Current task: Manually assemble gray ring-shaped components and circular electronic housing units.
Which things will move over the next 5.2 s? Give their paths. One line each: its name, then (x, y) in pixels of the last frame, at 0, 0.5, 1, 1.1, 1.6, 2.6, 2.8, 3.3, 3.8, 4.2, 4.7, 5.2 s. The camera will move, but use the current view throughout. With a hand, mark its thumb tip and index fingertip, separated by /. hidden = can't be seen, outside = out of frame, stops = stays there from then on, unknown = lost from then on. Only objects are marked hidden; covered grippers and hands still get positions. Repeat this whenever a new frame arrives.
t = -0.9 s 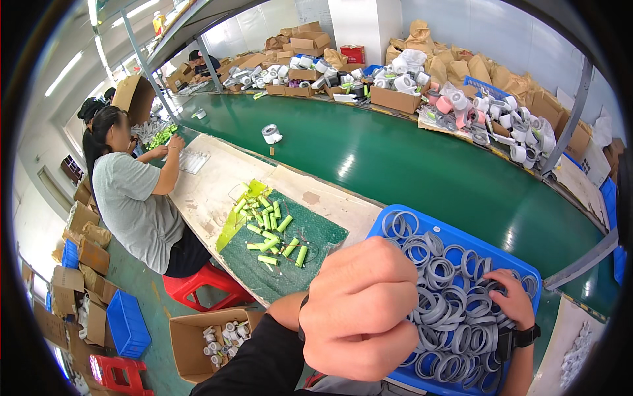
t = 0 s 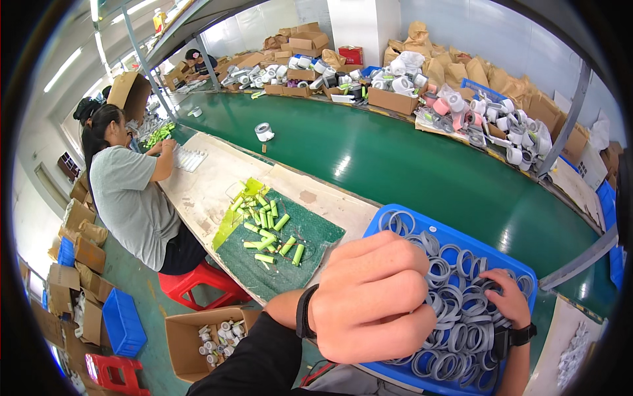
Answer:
left hand: (418, 300)/(422, 308) (418, 290)/(419, 303) (420, 298)/(424, 304) (423, 300)/(426, 306) (405, 293)/(407, 307) (390, 291)/(397, 310) (391, 293)/(404, 314) (385, 283)/(397, 310) (385, 274)/(381, 301) (389, 283)/(398, 308) (385, 262)/(406, 277) (385, 282)/(402, 291)

